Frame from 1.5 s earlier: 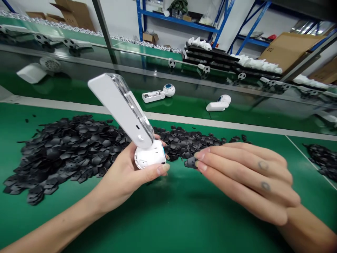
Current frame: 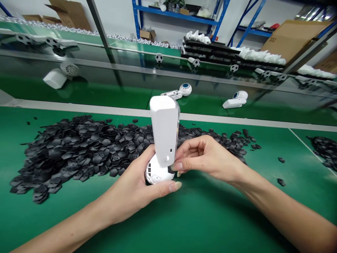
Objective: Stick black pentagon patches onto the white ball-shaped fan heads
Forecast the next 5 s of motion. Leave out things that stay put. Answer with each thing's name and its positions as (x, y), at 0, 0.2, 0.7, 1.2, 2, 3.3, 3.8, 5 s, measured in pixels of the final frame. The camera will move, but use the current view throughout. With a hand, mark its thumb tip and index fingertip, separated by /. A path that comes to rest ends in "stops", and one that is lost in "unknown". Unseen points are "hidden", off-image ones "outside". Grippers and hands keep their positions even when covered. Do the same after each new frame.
white ball-head handheld fan: (163, 141) (161, 140) (147, 137) (115, 154) (130, 104) (153, 87) stops
white ball-head handheld fan: (61, 75) (61, 75) (61, 75) (61, 75) hidden (101, 67) (76, 74) (166, 167)
left hand: (183, 179)/(174, 155) (179, 171)/(170, 157) (175, 170)/(165, 162) (181, 171)/(179, 161) (165, 136)/(157, 125) (104, 63)/(107, 64) (43, 42)/(98, 82) (143, 137)/(172, 138)
right hand: (172, 181)/(174, 164) (168, 179)/(171, 162) (169, 172)/(171, 165) (150, 210)/(141, 147) (155, 177)/(152, 149) (174, 144)/(172, 146) (196, 157)/(193, 159) (190, 148)/(186, 146)

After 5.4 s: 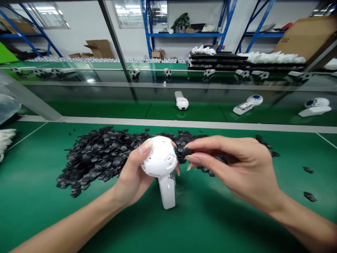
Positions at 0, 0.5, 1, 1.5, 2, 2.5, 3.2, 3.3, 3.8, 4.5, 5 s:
white ball-head handheld fan: (162, 169) (168, 171) (158, 173) (166, 184) (157, 176) (147, 174) (142, 171) (143, 171) (140, 174) (161, 197) (156, 202)
black pentagon patch: (187, 153) (180, 165) (168, 173) (163, 180) (157, 188) (146, 186) (141, 181) (142, 180) (146, 181) (153, 156) (155, 163)
black pentagon patch: hidden hidden hidden hidden hidden hidden hidden hidden hidden (158, 174) (160, 182)
left hand: (154, 142)/(175, 147) (155, 145)/(171, 144) (188, 167)/(171, 153) (196, 186)/(187, 169) (177, 178)/(167, 156) (172, 180)/(162, 157) (166, 173)/(156, 154) (167, 171)/(156, 153) (160, 173)/(155, 151) (162, 152)/(161, 159) (166, 161)/(162, 167)
right hand: (189, 156)/(187, 156) (172, 176)/(188, 174) (184, 177)/(173, 172) (168, 244)/(153, 154) (217, 157)/(214, 159) (221, 173)/(218, 172) (221, 176)/(223, 184) (226, 180)/(224, 185) (212, 171)/(208, 177) (160, 173)/(164, 181) (147, 189)/(166, 179)

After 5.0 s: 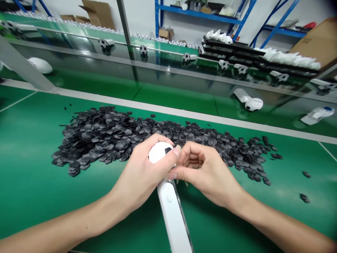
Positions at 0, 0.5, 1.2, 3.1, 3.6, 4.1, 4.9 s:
white ball-head handheld fan: (168, 191) (169, 188) (159, 170) hidden (174, 200) (188, 169) (185, 161)
black pentagon patch: (168, 150) (165, 149) (165, 183) hidden hidden (191, 191) (192, 176)
black pentagon patch: hidden hidden hidden hidden (198, 228) (186, 149) (189, 146)
left hand: (182, 150)/(174, 156) (180, 145)/(172, 151) (177, 169)/(182, 154) unknown
right hand: (160, 178)/(178, 168) (165, 168)/(184, 161) (211, 138)/(213, 140) unknown

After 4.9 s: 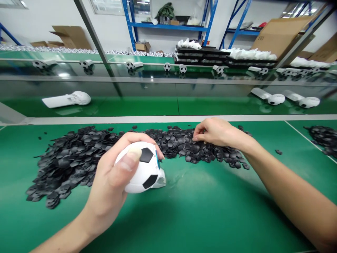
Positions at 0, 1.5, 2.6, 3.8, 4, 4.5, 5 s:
white ball-head handheld fan: (143, 169) (125, 123) (130, 134) (136, 135) (134, 129) hidden (116, 119)
black pentagon patch: (146, 155) (139, 160) hidden hidden hidden hidden hidden
black pentagon patch: hidden (184, 134) (149, 170) (141, 188) (134, 174) (120, 146) (130, 150)
left hand: (146, 146)/(153, 151) (143, 161)/(140, 126) (161, 166)/(147, 152) (151, 183)/(132, 165) (125, 146)/(123, 136) (122, 128)/(124, 115) (133, 136)/(135, 125)
right hand: (195, 138)/(196, 141) (174, 143)/(186, 139) (152, 173)/(152, 179) (138, 224)/(135, 145) (174, 142)/(170, 138) (185, 141)/(183, 138) (186, 139)/(186, 142)

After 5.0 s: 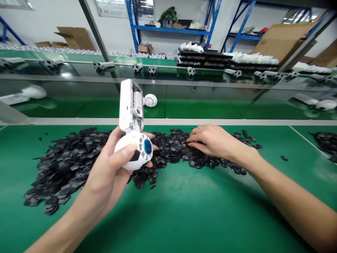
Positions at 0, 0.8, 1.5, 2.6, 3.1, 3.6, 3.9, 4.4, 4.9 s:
white ball-head handheld fan: hidden (151, 135) (146, 140) (153, 84) (165, 95) stops
white ball-head handheld fan: (148, 100) (148, 100) (148, 100) (148, 100) (170, 91) (191, 82) hidden hidden hidden
left hand: (139, 140)/(139, 128) (174, 171)/(164, 148) (172, 160)/(159, 153) (151, 98)/(145, 102) unknown
right hand: (190, 143)/(189, 146) (159, 170)/(175, 166) (155, 171)/(162, 177) (150, 181)/(145, 156) (217, 97)/(211, 96) (196, 139)/(191, 140) (197, 143)/(195, 144) (195, 138)/(195, 145) (182, 144)/(175, 146)

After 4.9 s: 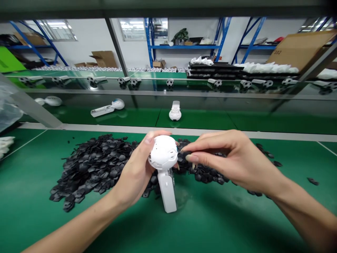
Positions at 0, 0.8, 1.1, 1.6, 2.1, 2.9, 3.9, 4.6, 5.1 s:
white ball-head handheld fan: (165, 169) (167, 172) (166, 176) (168, 179) (166, 170) (164, 167) (174, 208) (166, 210) (170, 213)
black pentagon patch: (185, 155) (178, 172) (175, 180) (176, 190) (164, 167) (159, 155) (167, 162) (168, 169) (167, 172)
black pentagon patch: hidden hidden hidden hidden hidden hidden (172, 180) (170, 188) (170, 192)
left hand: (157, 131)/(171, 137) (195, 173)/(176, 150) (189, 172)/(178, 155) (195, 183)/(183, 166) (167, 155)/(163, 145) (151, 139)/(159, 138) (173, 159)/(172, 162) (172, 160)/(172, 169) (172, 162)/(173, 174)
right hand: (187, 155)/(181, 157) (178, 177)/(171, 179) (190, 174)/(175, 164) (171, 226)/(153, 150) (205, 153)/(203, 153) unknown

